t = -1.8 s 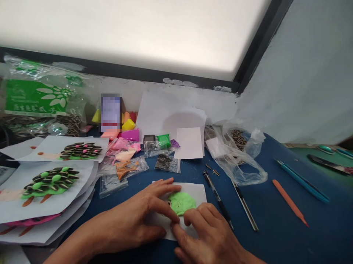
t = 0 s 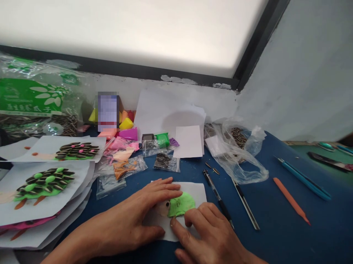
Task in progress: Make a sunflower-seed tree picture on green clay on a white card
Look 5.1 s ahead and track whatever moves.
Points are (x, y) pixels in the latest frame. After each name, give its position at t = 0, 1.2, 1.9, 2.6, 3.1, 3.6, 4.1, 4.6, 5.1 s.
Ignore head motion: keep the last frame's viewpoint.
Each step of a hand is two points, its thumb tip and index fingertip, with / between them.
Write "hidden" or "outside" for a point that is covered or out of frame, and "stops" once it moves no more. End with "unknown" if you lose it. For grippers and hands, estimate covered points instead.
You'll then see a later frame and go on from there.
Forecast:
left hand: (151, 231)/(181, 194) (152, 229)/(181, 192) (156, 226)/(181, 192) (158, 224)/(180, 190) (154, 224)/(180, 192) (174, 234)/(185, 193) stops
right hand: (178, 246)/(172, 221) (178, 241)/(174, 235) (191, 231)/(176, 229) (205, 216)/(190, 220) (201, 224)/(187, 226) (203, 224)/(187, 222) (201, 223)/(186, 214) (194, 227)/(184, 219) (186, 240)/(179, 222)

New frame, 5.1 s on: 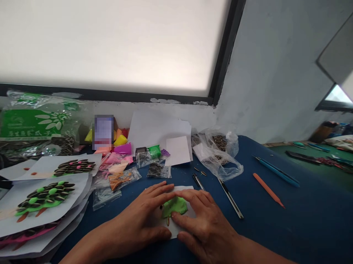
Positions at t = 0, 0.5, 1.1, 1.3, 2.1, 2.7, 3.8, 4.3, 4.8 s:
white card with green clay figure: (170, 213) (170, 213) (171, 212) (171, 213) (166, 213) (169, 211) (164, 227) (163, 233) (163, 234)
left hand: (168, 234)/(179, 193) (167, 234)/(175, 189) (166, 237)/(176, 194) (166, 234)/(175, 193) (151, 194)/(165, 187) (150, 187)/(150, 195) (163, 188)/(160, 194) (159, 199)/(157, 206) (156, 202)/(167, 207)
right hand: (179, 234)/(172, 220) (190, 214)/(179, 209) (198, 214)/(182, 198) (193, 220)/(179, 201) (175, 207)/(169, 193) (185, 202)/(174, 188) (183, 195)/(181, 207) (180, 213)/(171, 213) (174, 222)/(167, 219)

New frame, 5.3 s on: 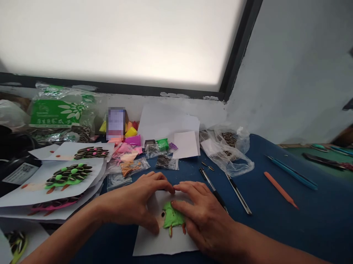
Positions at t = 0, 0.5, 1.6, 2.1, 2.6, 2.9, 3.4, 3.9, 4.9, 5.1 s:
left hand: (156, 231)/(174, 195) (155, 231)/(174, 195) (155, 230)/(174, 198) (154, 223)/(174, 196) (164, 178)/(170, 178) (166, 182)/(168, 184) (165, 174)/(174, 169) stops
right hand: (187, 218)/(170, 208) (193, 223)/(174, 220) (186, 227)/(171, 212) (190, 209)/(176, 198) (192, 201)/(176, 188) (194, 176)/(184, 175) (187, 160)/(183, 162) (196, 168)/(197, 165) (210, 143)/(212, 139) (207, 147)/(209, 141)

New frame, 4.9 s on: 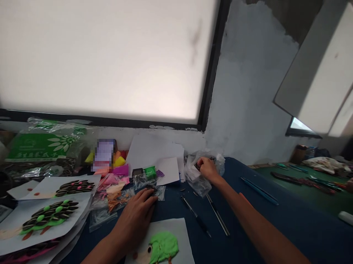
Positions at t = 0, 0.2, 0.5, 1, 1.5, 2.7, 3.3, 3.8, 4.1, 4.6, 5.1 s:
handful of sunflower seeds: hidden hidden hidden (202, 170) (189, 164) (174, 191) stops
striped sunflower seed: hidden hidden hidden hidden hidden hidden hidden (178, 204) (178, 203) (162, 208) (164, 199)
left hand: (152, 203)/(159, 197) (151, 203)/(158, 197) (151, 203)/(159, 198) (151, 203)/(159, 197) (152, 202)/(159, 198) (151, 202)/(158, 197) (151, 202)/(158, 197) (153, 207)/(155, 212) (153, 223)/(154, 225) (156, 223)/(155, 224) (168, 208)/(164, 202)
right hand: (193, 167)/(194, 163) (190, 171)/(192, 166) (187, 170)/(189, 164) (189, 173)/(191, 168) (186, 165)/(187, 167) (191, 204)/(193, 207) (183, 192)/(176, 192) (183, 202)/(181, 205) (182, 203)/(180, 206) (163, 210)/(162, 213) (160, 194)/(166, 200)

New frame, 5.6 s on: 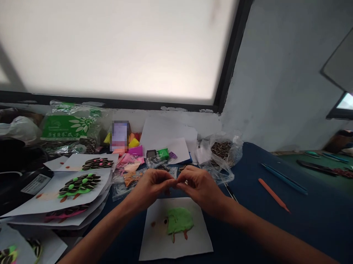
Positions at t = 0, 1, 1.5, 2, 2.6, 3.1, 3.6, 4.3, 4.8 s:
striped sunflower seed: (175, 182) (171, 212) (169, 215) stops
striped sunflower seed: hidden hidden hidden hidden hidden hidden (185, 186) (181, 183) (178, 193)
left hand: (178, 181)/(176, 189) (168, 184)/(172, 190) (168, 184)/(171, 191) (169, 188)/(171, 192) stops
right hand: (175, 184)/(176, 189) (173, 208)/(169, 215) (173, 208)/(168, 217) (173, 211)/(169, 221) (173, 214)/(169, 222) (175, 212)/(171, 220) (189, 185)/(186, 189) (182, 182)/(180, 184) (179, 187)/(181, 193)

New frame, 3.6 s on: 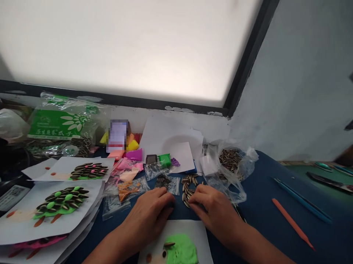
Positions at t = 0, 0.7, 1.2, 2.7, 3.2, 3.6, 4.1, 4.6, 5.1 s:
striped sunflower seed: (188, 203) (183, 198) (180, 217) (169, 238) (170, 240) (169, 241) (169, 243) hidden hidden
right hand: (192, 202)/(189, 207) (185, 197)/(182, 199) (181, 208)/(184, 217) (172, 236)/(166, 243) (174, 236)/(169, 247) (173, 238)/(168, 244) (170, 244)/(166, 250) (171, 240)/(169, 249) (169, 240)/(168, 247)

